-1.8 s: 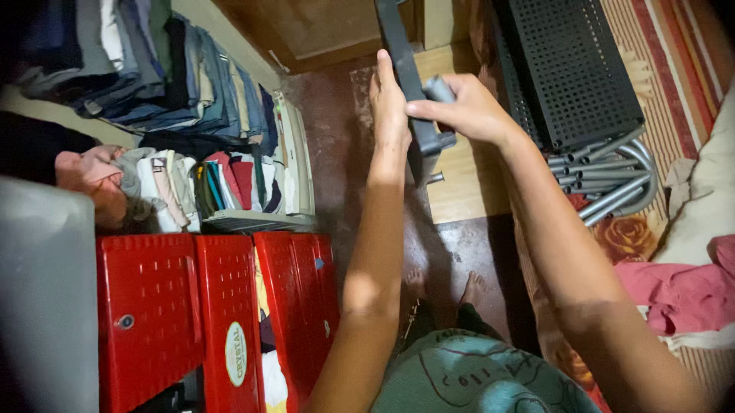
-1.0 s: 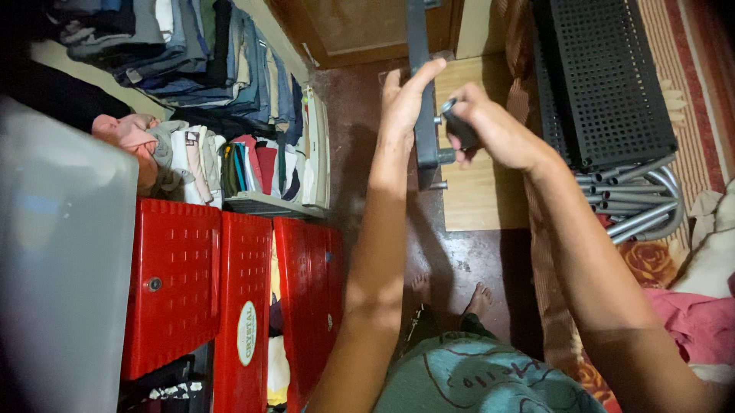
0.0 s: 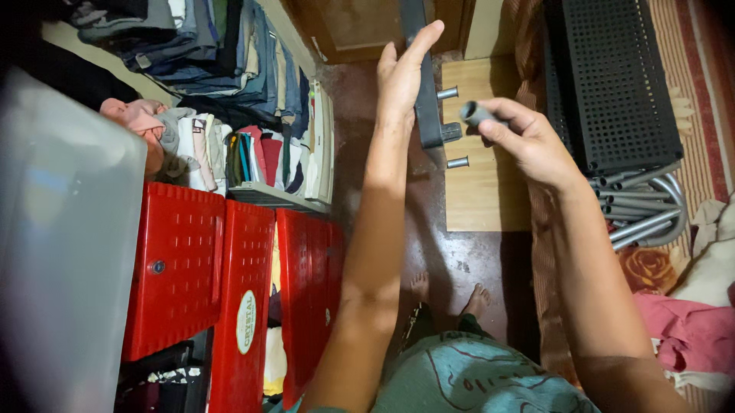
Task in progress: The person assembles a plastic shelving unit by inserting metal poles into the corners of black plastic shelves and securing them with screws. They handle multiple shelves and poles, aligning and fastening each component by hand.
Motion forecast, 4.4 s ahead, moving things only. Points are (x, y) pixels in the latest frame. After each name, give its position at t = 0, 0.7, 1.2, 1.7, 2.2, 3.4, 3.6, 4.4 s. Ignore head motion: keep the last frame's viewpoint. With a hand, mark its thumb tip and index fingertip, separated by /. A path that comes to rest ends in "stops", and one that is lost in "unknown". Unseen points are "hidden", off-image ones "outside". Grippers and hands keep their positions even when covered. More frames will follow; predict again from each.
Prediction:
black plastic shelf: (426, 80) (427, 81) (431, 84) (435, 85) (442, 75) (438, 97) (437, 88) (437, 102)
short gray tube leg: (478, 116) (482, 129) (479, 139) (471, 141) (472, 119) (474, 152) (473, 159) (458, 157)
left hand: (436, 26)/(426, 28) (438, 29)/(405, 36) (447, 28)/(428, 35) (453, 36)/(437, 41) (460, 29)/(441, 33) (457, 68)/(440, 71) (451, 91)/(434, 79) (436, 146)/(420, 128)
right hand: (479, 125)/(467, 114) (470, 148)/(466, 118) (466, 166)/(459, 138) (466, 153)/(471, 164) (455, 147)/(479, 145) (469, 168)/(478, 167) (468, 171)/(476, 167) (450, 173)/(460, 166)

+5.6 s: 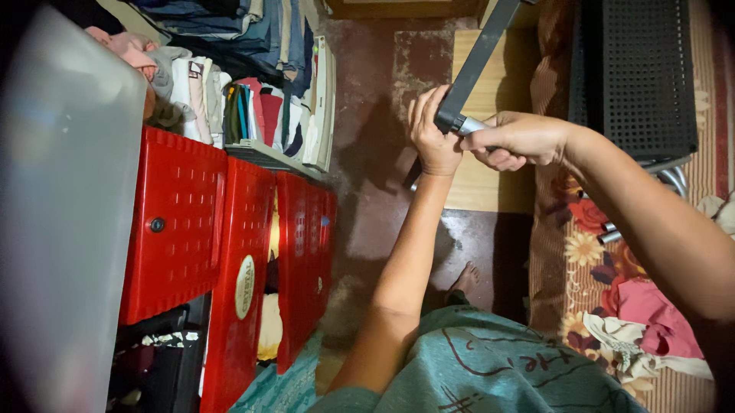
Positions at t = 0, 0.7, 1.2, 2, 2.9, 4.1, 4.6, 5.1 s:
short gray tube leg: (479, 131) (470, 126) (480, 126) (481, 127) (493, 127) (495, 128) (487, 125) (484, 128)
left hand: (457, 109)/(445, 85) (449, 106)/(434, 82) (451, 109)/(438, 83) (450, 105)/(441, 81) (474, 104)/(459, 77) (470, 97)/(457, 72) (476, 102)/(458, 74) (470, 107)/(458, 80)
right hand: (467, 146)/(487, 152) (467, 126)/(476, 142) (471, 145)/(490, 131) (480, 132)/(488, 131) (487, 129)/(490, 143) (490, 128)/(497, 146) (478, 142)/(495, 153) (475, 146)/(481, 148)

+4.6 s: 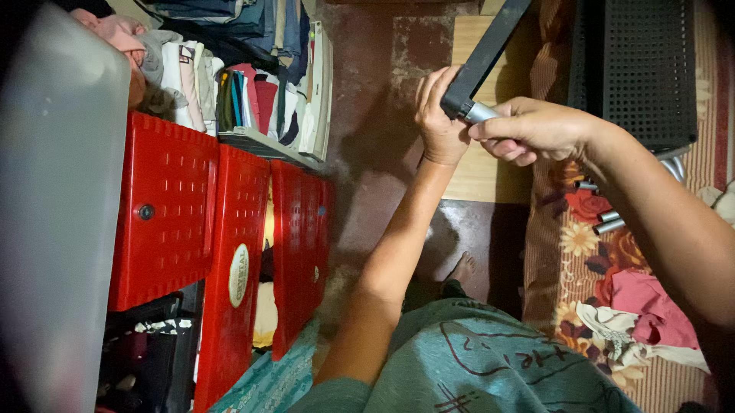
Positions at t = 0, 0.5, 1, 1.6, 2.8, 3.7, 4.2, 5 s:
black plastic shelf: (485, 55) (484, 55) (485, 58) (493, 59) (498, 58) (501, 60) (498, 60) (507, 66)
left hand: (475, 93)/(457, 64) (469, 98)/(457, 70) (466, 99)/(455, 73) (480, 97)/(464, 70) (484, 94)/(470, 68) (478, 98)/(469, 71) (477, 105)/(468, 77) (480, 104)/(471, 79)
right hand: (476, 134)/(493, 146) (473, 138)/(480, 141) (479, 142)/(477, 142) (478, 144)/(501, 152) (483, 134)/(511, 140) (470, 144)/(493, 153) (484, 142)/(509, 146) (476, 152)/(502, 168)

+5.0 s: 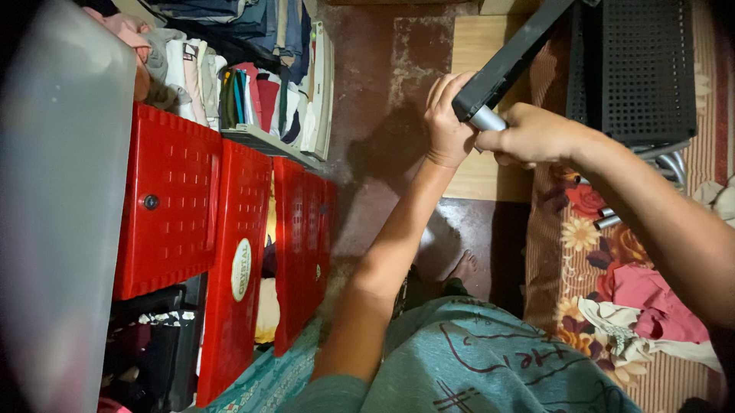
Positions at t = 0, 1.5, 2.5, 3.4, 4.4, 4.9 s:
black plastic shelf: (508, 60) (488, 74) (493, 87) (477, 70) (471, 68) (477, 66)
short gray tube leg: (489, 122) (537, 140) (519, 150) (491, 146) (485, 152) (477, 151)
left hand: (480, 99)/(472, 74) (468, 94)/(481, 104) (509, 98)/(503, 87) (491, 93)/(469, 68) (488, 100)/(458, 65) (484, 101)/(458, 59)
right hand: (477, 146)/(503, 162) (477, 81)/(486, 86) (492, 66)/(506, 94) (484, 172)/(500, 173) (480, 165)/(497, 163) (465, 180)/(498, 171)

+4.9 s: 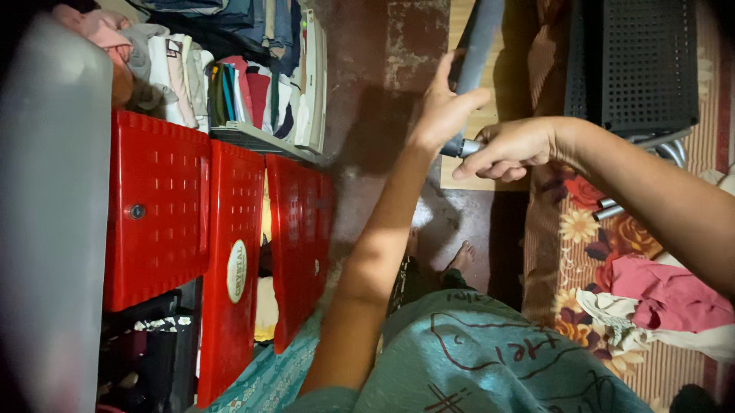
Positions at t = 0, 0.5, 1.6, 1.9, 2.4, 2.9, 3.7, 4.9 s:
black plastic shelf: (474, 60) (478, 68) (453, 67) (453, 67) (447, 60) (447, 70) (453, 71) (435, 72)
short gray tube leg: (474, 148) (475, 155) (473, 158) (472, 158) (470, 146) (474, 153) (496, 174) (463, 180)
left hand: (481, 96)/(455, 53) (492, 106)/(467, 52) (476, 110)/(439, 71) (475, 110)/(438, 72) (473, 94)/(434, 57) (467, 106)/(429, 76) (481, 137)/(441, 97) (450, 106)/(426, 108)
right hand: (463, 178)/(496, 169) (467, 172)/(486, 170) (477, 169)/(494, 167) (476, 168)/(492, 167) (471, 157)/(491, 153) (470, 172)/(467, 147) (468, 68)/(468, 63) (444, 107)/(451, 96)

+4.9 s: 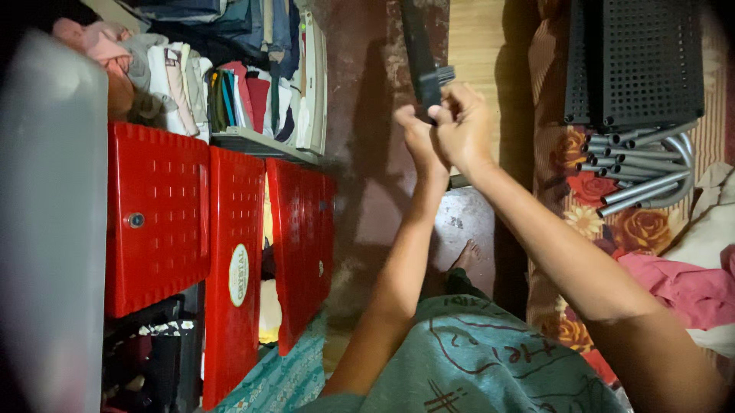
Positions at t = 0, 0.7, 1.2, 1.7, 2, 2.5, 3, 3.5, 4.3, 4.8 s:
black plastic shelf: (425, 76) (464, 60) (470, 85) (484, 84) (479, 99) (483, 89) (476, 103) (483, 86) (503, 57) (498, 51)
short gray tube leg: (458, 181) (466, 187) (474, 210) (472, 202) (476, 211) (480, 203) (488, 209) (495, 202) (521, 171) (516, 163)
left hand: (442, 108)/(419, 111) (440, 98)/(428, 83) (471, 122)/(446, 101) (459, 113)/(450, 95) (468, 113)/(450, 95) (465, 113)/(457, 95) (492, 110)/(469, 87) (487, 120)/(469, 89) (499, 116)/(486, 88) (491, 114)/(477, 87)
right hand: (435, 110)/(441, 99) (447, 63)/(445, 88) (463, 57)/(458, 70) (470, 54)/(466, 68) (470, 61)/(465, 73) (466, 58)/(460, 75) (474, 64)/(473, 75) (508, 62)/(493, 84) (569, 144)/(573, 149) (567, 153)/(571, 144)

